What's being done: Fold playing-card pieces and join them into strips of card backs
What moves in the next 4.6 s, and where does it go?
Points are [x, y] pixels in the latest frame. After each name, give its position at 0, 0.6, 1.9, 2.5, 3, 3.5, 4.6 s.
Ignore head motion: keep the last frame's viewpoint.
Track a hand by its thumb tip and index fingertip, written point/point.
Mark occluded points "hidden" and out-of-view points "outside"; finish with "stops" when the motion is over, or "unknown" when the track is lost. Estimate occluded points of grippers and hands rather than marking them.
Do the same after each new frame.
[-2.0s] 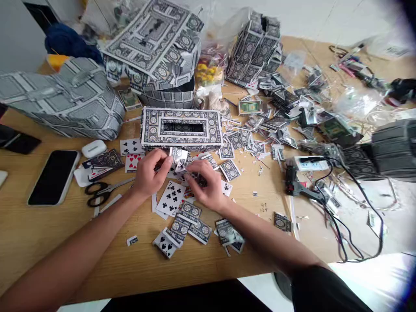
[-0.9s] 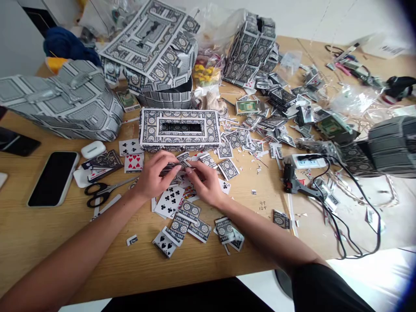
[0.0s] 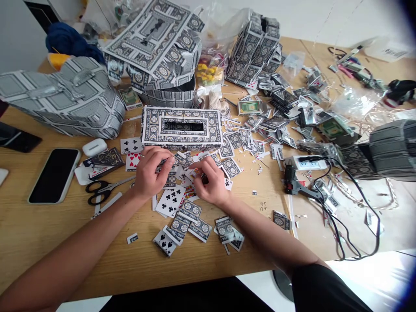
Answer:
folded spade card piece: [166, 242] [166, 242] [166, 242] [164, 249] [199, 163] [196, 160] [193, 163]
folded playing-card piece: [164, 163] [164, 164] hidden hidden [172, 159] [171, 159] hidden
left hand: [172, 159]/[173, 162] [172, 159]/[172, 165] [168, 159]/[167, 167] [169, 159]/[168, 164] [170, 160]/[170, 154] [176, 165]/[175, 151] [157, 146]/[159, 157]
right hand: [197, 176]/[189, 171] [209, 160]/[204, 155] [176, 223]/[175, 216] [170, 241]/[156, 233] [195, 162]/[202, 161] [194, 162]/[199, 154] [193, 168]/[188, 160]

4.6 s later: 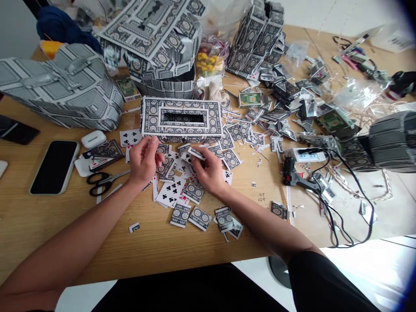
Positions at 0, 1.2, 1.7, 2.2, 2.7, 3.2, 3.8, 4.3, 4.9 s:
folded spade card piece: [194, 154] [187, 156] [185, 158] [165, 156] [166, 155] [173, 157] [174, 157] [179, 156] [173, 159]
left hand: [157, 137]/[159, 149] [180, 162]/[180, 151] [177, 157]/[178, 152] [172, 152]/[169, 151] [165, 157]/[175, 147] [173, 158]/[180, 157] [169, 157]/[179, 156] [179, 167]/[188, 161] [177, 160]/[177, 157]
right hand: [193, 159]/[188, 152] [187, 163]/[185, 151] [182, 168]/[182, 155] [212, 156]/[211, 154] [206, 155]/[199, 145] [196, 150]/[196, 146] [200, 141]/[197, 145] [194, 155]/[192, 150] [186, 161]/[193, 165]

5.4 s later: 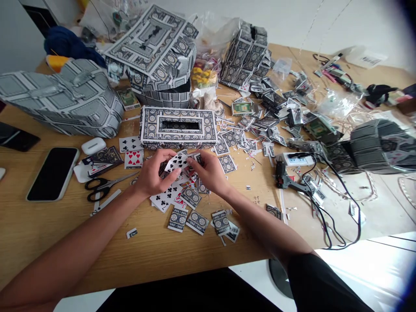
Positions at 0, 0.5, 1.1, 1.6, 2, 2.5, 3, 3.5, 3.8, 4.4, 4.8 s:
left hand: [179, 172]/[176, 155] [179, 163]/[170, 157] [177, 166]/[177, 154] [174, 160]/[174, 152] [166, 163]/[173, 151] [172, 161]/[178, 155] [177, 170]/[177, 154] [141, 139]/[151, 140] [156, 137]/[149, 154] [154, 157]/[155, 158] [161, 156]/[155, 161]
right hand: [187, 159]/[190, 164] [183, 165]/[183, 163] [182, 168]/[184, 162] [188, 161]/[192, 163] [199, 157]/[196, 153] [197, 158]/[194, 155] [186, 165]/[188, 162] [197, 164]/[191, 158] [201, 160]/[198, 159] [195, 161]/[195, 161] [193, 164]/[188, 154]

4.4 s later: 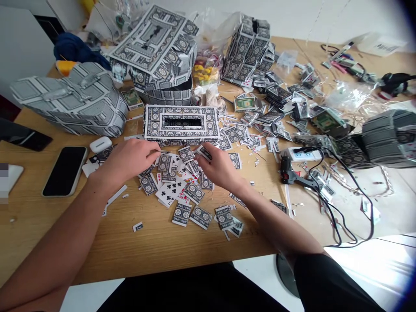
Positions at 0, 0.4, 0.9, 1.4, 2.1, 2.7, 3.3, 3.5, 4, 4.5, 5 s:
folded card-back piece: hidden hidden hidden hidden [184, 157] [180, 154] [182, 158] [180, 158] [175, 157] stops
left hand: [157, 154]/[158, 155] [164, 152]/[158, 157] [150, 166]/[145, 165] [161, 163]/[154, 164] [172, 159]/[169, 151] [177, 157]/[175, 155] [177, 160]/[178, 159] [179, 160]/[175, 160] [175, 156]/[172, 153] [178, 160]/[177, 152] [178, 159]/[177, 154]
right hand: [197, 157]/[198, 158] [195, 160]/[190, 151] [201, 163]/[199, 152] [185, 168]/[183, 161] [187, 164]/[189, 165] [193, 165]/[189, 159] [191, 163]/[186, 158] [192, 162]/[186, 159] [188, 164]/[184, 166] stops

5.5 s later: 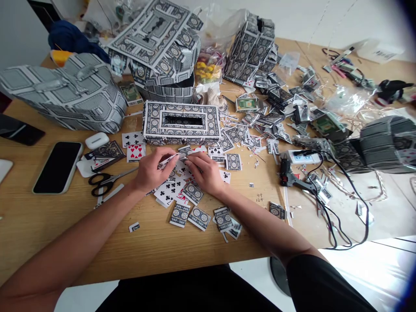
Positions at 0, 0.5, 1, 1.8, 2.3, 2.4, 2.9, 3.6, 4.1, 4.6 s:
folded card-back piece: [174, 158] [176, 160] [176, 161] [179, 160] [182, 166] [181, 166] [183, 160] [187, 153] stops
left hand: [177, 159]/[174, 153] [177, 159]/[175, 154] [178, 161]/[180, 156] [179, 161]/[183, 158] stops
right hand: [188, 163]/[182, 162] [187, 164]/[181, 162] [189, 163]/[183, 162] [190, 162]/[184, 160] [183, 181]/[179, 155] [181, 182]/[179, 154] [181, 173]/[183, 146] [188, 160]/[189, 146] [190, 158]/[187, 147] [190, 157]/[187, 147]

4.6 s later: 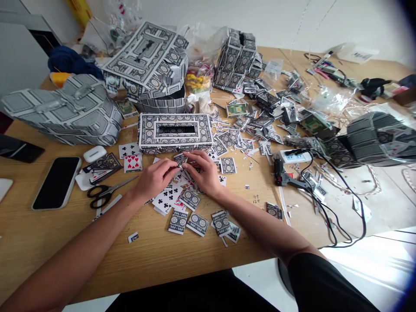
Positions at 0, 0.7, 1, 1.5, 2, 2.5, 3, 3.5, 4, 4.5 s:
folded card-back piece: [181, 161] [180, 162] [180, 161] [180, 161] [180, 161] [180, 162] [178, 167] [170, 177] [174, 172] [179, 165]
left hand: [178, 170]/[178, 168] [177, 170]/[177, 170] [178, 170]/[177, 171] [179, 171]/[180, 169] [175, 169]/[175, 171] [174, 169]/[177, 168] [174, 167]/[174, 168] [167, 164]/[165, 162] [165, 167]/[174, 171] [166, 168]/[174, 172]
right hand: [184, 165]/[181, 154] [182, 166]/[182, 156] [182, 166]/[182, 156] [182, 166]/[181, 157] [181, 170]/[181, 158] [185, 165]/[185, 158] [182, 170]/[182, 168] [175, 184]/[171, 183] [179, 176]/[175, 178] [186, 170]/[181, 164]

